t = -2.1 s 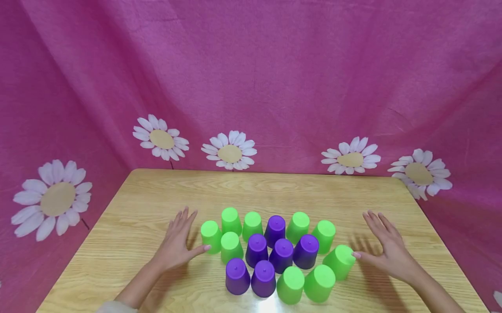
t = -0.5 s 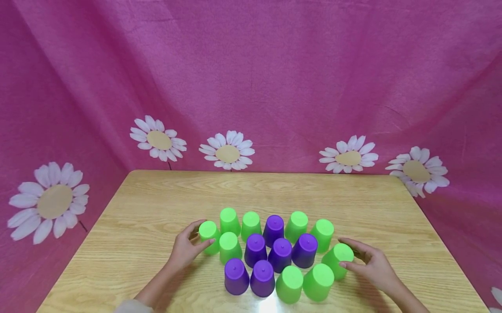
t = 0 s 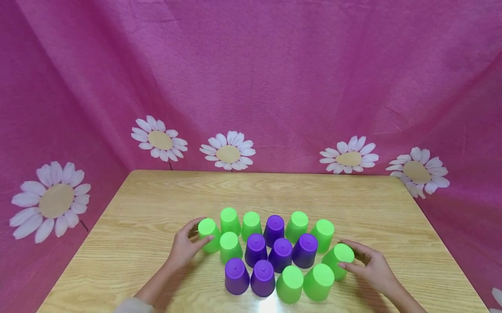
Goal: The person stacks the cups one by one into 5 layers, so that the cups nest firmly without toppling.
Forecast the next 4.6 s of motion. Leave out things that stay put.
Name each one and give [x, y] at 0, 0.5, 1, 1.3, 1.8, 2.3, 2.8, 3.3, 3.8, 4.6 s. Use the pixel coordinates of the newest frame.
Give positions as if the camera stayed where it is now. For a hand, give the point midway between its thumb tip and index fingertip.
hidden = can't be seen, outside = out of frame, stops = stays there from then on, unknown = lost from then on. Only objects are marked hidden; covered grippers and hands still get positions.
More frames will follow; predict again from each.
green plastic cup: [209, 235] [208, 226] [209, 218] [209, 214] [212, 209] [217, 202] [227, 198] [235, 199] [243, 202] [245, 203]
left hand: [214, 224] [212, 216] [212, 207] [213, 204] [217, 198] [222, 192] [231, 189] [240, 189] [246, 193] [246, 192]

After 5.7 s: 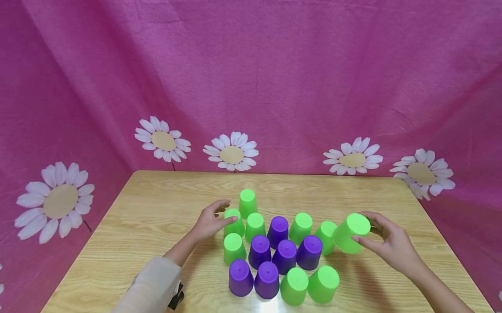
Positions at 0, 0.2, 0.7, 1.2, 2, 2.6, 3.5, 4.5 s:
green plastic cup: [351, 233] [348, 231] [336, 221] [320, 211] [295, 198] [281, 193] [272, 202] [269, 205]
left hand: [237, 206] [238, 209] [240, 213] stops
right hand: [353, 223] [351, 220] [340, 211] [325, 202] [299, 189] [284, 185] [274, 194] [272, 196]

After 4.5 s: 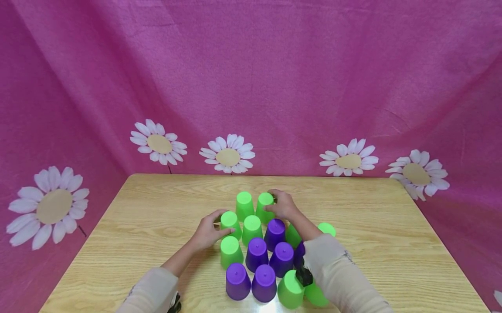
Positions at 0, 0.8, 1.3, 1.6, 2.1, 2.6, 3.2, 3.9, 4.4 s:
green plastic cup: [231, 224] [227, 223] [224, 216] [225, 213] [229, 205] [242, 196] [260, 191] [277, 191] [284, 194]
green plastic cup: [328, 230] [328, 230] [328, 230] [328, 230] [328, 230] [328, 230] [323, 239] stops
left hand: [237, 218] [233, 213] [230, 206] [231, 203] [235, 195] [247, 186] [265, 182] [281, 181] [288, 186]
right hand: [269, 198] [284, 195] [297, 200] [303, 203] [314, 210] [324, 218] [326, 226] stops

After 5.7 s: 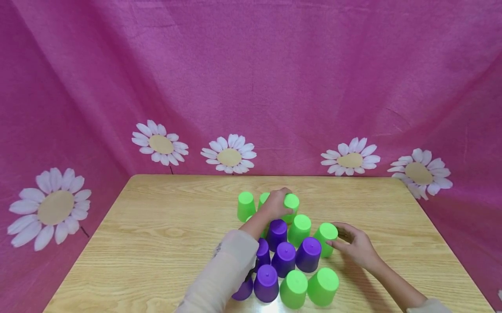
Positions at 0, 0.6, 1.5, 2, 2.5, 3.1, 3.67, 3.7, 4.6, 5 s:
green plastic cup: [325, 238] [326, 238] [329, 232] [328, 223] [320, 211] [313, 210] [312, 209] stops
left hand: [294, 200] [290, 203] [292, 190] [281, 190] [268, 197] [254, 203] [246, 210] [246, 211] [237, 227] [239, 232]
right hand: [328, 229] [328, 229] [333, 222] [331, 213] [324, 202] [317, 199] [316, 198] [315, 198] [319, 197] [322, 200]

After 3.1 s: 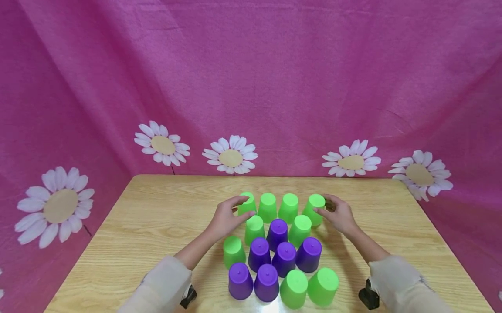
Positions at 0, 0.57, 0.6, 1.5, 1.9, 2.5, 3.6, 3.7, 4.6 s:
green plastic cup: [300, 230] [300, 230] [300, 230] [300, 230] [300, 230] [300, 230] [299, 229] [299, 229] [316, 227]
left hand: [255, 203] [247, 211] [247, 211] [238, 227] [239, 232] [240, 239] [241, 243] [241, 243] [238, 235]
right hand: [318, 200] [316, 199] [316, 199] [319, 198] [322, 201] [316, 211] [303, 219] [303, 220] [320, 216]

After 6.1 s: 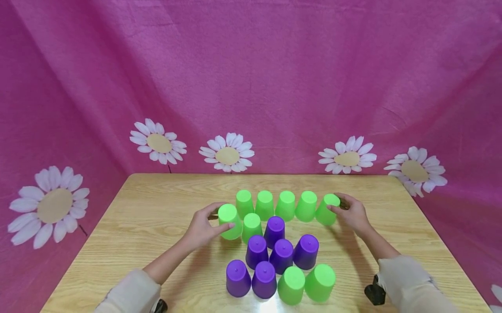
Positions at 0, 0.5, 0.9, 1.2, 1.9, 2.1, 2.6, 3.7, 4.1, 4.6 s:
green plastic cup: [230, 222] [230, 217] [231, 209] [234, 203] [244, 189] [248, 187] [250, 186] stops
left hand: [236, 212] [237, 208] [237, 201] [240, 194] [249, 180] [252, 178] [255, 176] stops
right hand: [330, 198] [333, 196] [336, 194] [335, 198] [335, 210] [333, 216] [326, 239] [323, 266] [321, 269] [322, 270]

